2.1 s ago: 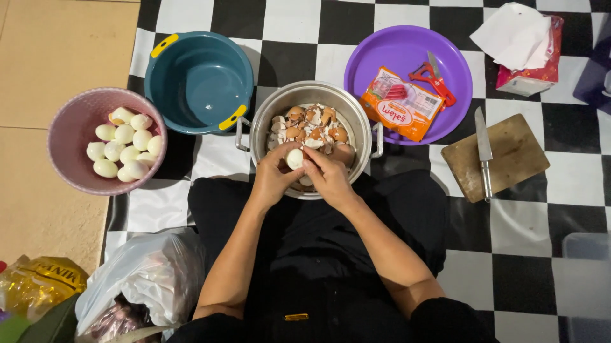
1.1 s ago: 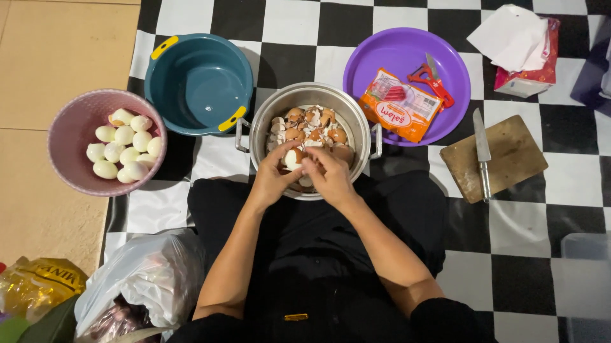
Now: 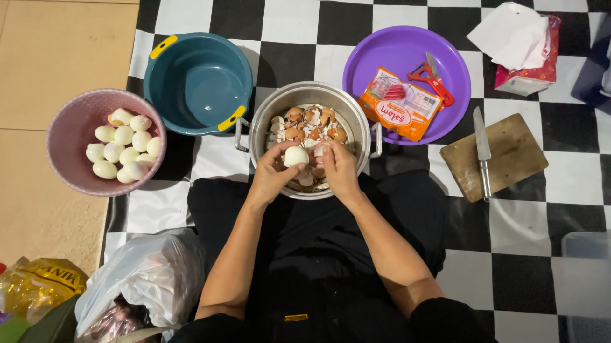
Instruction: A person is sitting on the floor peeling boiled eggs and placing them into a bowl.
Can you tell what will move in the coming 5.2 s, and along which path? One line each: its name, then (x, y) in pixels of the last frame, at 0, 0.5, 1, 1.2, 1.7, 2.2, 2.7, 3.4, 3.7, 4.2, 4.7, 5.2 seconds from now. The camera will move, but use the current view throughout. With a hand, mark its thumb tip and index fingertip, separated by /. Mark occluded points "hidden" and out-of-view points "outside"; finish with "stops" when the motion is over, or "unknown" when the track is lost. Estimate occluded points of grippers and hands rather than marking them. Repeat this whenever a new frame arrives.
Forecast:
boiled egg: (296, 157) (296, 157) (298, 160) (298, 161) (294, 162) (291, 164) (291, 162) (292, 165) (293, 166) (289, 164) (286, 156) (222, 144)
left hand: (306, 166)/(299, 143) (306, 169)/(299, 139) (308, 169)/(303, 148) (307, 171)/(303, 151) (304, 165)/(301, 151) (298, 164)/(299, 152) (294, 157)/(294, 148) (302, 164)/(298, 149) (300, 165)/(298, 149) (284, 154)/(299, 144) (280, 144)/(291, 140) (143, 119)/(137, 111)
right hand: (323, 148)/(314, 147) (304, 162)/(305, 144) (316, 152)/(307, 147) (313, 155)/(308, 151) (308, 158)/(300, 156) (305, 160)/(301, 156) (307, 159)/(302, 151) (307, 162)/(300, 152) (309, 159)/(302, 152) (321, 150)/(314, 147) (321, 153)/(317, 144) (323, 156)/(316, 149)

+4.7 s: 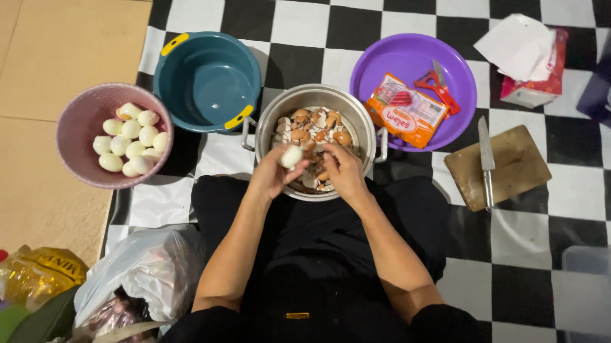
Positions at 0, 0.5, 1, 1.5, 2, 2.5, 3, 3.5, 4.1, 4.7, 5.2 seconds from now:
boiled egg: (291, 156) (230, 143) (171, 130) (114, 117) stops
boiled egg: (324, 174) (324, 174) (324, 174) (308, 169) (306, 154) (299, 174) (305, 154) (306, 157) (296, 180) (303, 155) (304, 159)
left hand: (285, 144)/(296, 141) (150, 115)/(145, 108) (122, 111)/(121, 100) (265, 139)/(252, 123) (268, 145)/(258, 129) (265, 147)/(260, 131) (307, 168)/(293, 144) (314, 168)/(304, 144) (272, 155)/(271, 137) (315, 166)/(302, 139) (310, 171)/(305, 143)
right hand: (326, 154)/(322, 146) (328, 157)/(321, 150) (326, 145)/(317, 136) (314, 176)/(307, 161) (303, 163)/(309, 133) (299, 185)/(294, 166) (311, 156)/(308, 138) (313, 146)/(306, 149) (294, 191)/(290, 167) (314, 151)/(308, 140) (307, 166)/(305, 149)

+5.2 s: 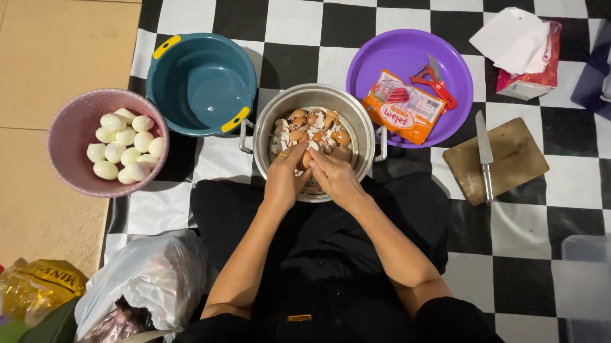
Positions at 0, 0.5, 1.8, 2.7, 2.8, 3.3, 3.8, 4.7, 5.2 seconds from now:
boiled egg: (308, 159) (308, 160) (304, 160) (304, 160) (304, 160) (303, 162) (297, 158) (302, 158) (297, 154)
left hand: (314, 171)/(308, 143) (317, 173)/(311, 146) (315, 170)/(308, 142) (312, 173)/(306, 144) (312, 172)/(304, 145) (310, 176)/(305, 147) (310, 165)/(296, 143) (313, 168)/(306, 142) (304, 164)/(292, 138)
right hand: (311, 166)/(308, 148) (315, 164)/(311, 152) (318, 152)/(321, 151) (314, 166)/(307, 146) (316, 166)/(309, 145) (311, 168)/(304, 150) (319, 155)/(314, 150) (317, 156)/(309, 143) (334, 144)/(326, 138)

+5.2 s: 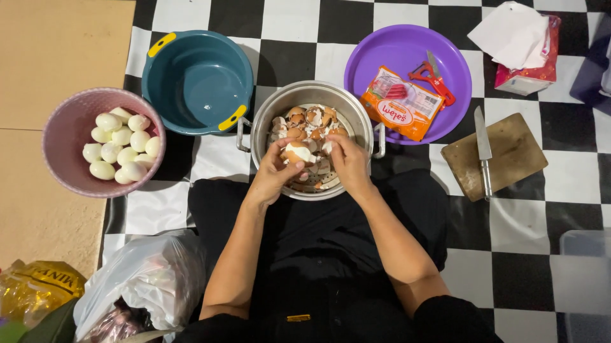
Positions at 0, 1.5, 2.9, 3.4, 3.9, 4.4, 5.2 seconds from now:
left hand: (305, 163)/(293, 138) (312, 171)/(305, 139) (303, 163)/(303, 142) (311, 170)/(301, 137) stops
right hand: (335, 144)/(326, 137) (319, 152)/(314, 140) (323, 147)/(314, 138) (324, 146)/(317, 137) (307, 157)/(307, 140) (320, 151)/(313, 136) (305, 159)/(305, 144)

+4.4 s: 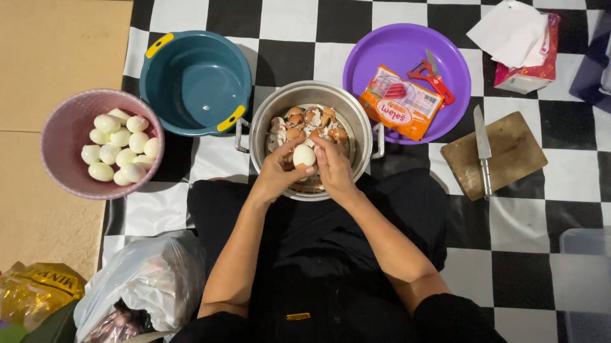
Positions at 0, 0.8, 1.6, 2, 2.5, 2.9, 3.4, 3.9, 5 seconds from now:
left hand: (315, 171)/(304, 138) (312, 169)/(300, 140) (309, 172)/(302, 141) (316, 164)/(300, 137) (319, 167)/(311, 142) (315, 165)/(308, 144) (314, 165)/(309, 144) (314, 164)/(309, 144) (312, 157)/(306, 140)
right hand: (319, 151)/(312, 135) (305, 159)/(304, 143) (331, 143)/(320, 138) (326, 144)/(328, 128) (317, 154)/(314, 141) (318, 155)/(310, 142) (316, 157)/(313, 145) (321, 154)/(313, 144) (311, 160)/(311, 147)

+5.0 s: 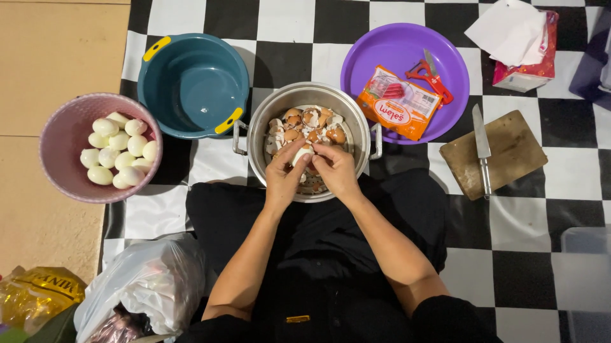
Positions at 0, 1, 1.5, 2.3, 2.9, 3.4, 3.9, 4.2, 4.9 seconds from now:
left hand: (310, 156)/(304, 140) (308, 156)/(305, 140) (305, 153)/(301, 140) (295, 148)/(298, 139) (308, 156)/(300, 140) (303, 157)/(300, 143) (308, 170)/(309, 149) (310, 168)/(303, 143) (311, 173)/(308, 151)
right hand: (309, 160)/(309, 146) (313, 159)/(311, 143) (320, 157)/(312, 144) (320, 152)/(309, 142) (311, 159)/(310, 144) (323, 152)/(316, 138) (330, 147)/(323, 137) (313, 159)/(306, 150) (317, 151)/(312, 149)

